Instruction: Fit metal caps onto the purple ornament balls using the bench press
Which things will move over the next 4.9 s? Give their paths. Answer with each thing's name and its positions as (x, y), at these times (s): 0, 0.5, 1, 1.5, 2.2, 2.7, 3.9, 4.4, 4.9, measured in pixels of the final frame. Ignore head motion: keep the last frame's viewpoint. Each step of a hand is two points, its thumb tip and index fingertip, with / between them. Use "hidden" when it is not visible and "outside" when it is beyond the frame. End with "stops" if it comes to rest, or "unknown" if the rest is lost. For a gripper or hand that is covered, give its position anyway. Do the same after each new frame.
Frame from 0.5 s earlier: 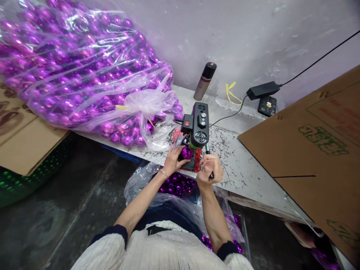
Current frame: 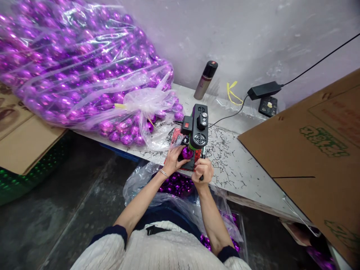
shiny purple ornament ball: (187, 153) (187, 153) (187, 153) (187, 153) (187, 154) (187, 153) (173, 164) (174, 164) (174, 161)
black bench press lever handle: (202, 168) (201, 169) (211, 165) (201, 168) (201, 168) (204, 167) (210, 165) stops
left hand: (190, 161)/(186, 147) (190, 161)/(186, 147) (190, 161)/(186, 147) (190, 161)/(186, 147) (189, 160)/(186, 147) (190, 161)/(186, 147) (177, 172)/(171, 156) (176, 169)/(174, 157) (173, 169)/(181, 167)
right hand: (199, 168)/(194, 171) (198, 169)/(193, 170) (207, 163)/(199, 169) (198, 169)/(193, 171) (198, 170)/(193, 170) (202, 165)/(196, 169) (209, 160)/(200, 167) stops

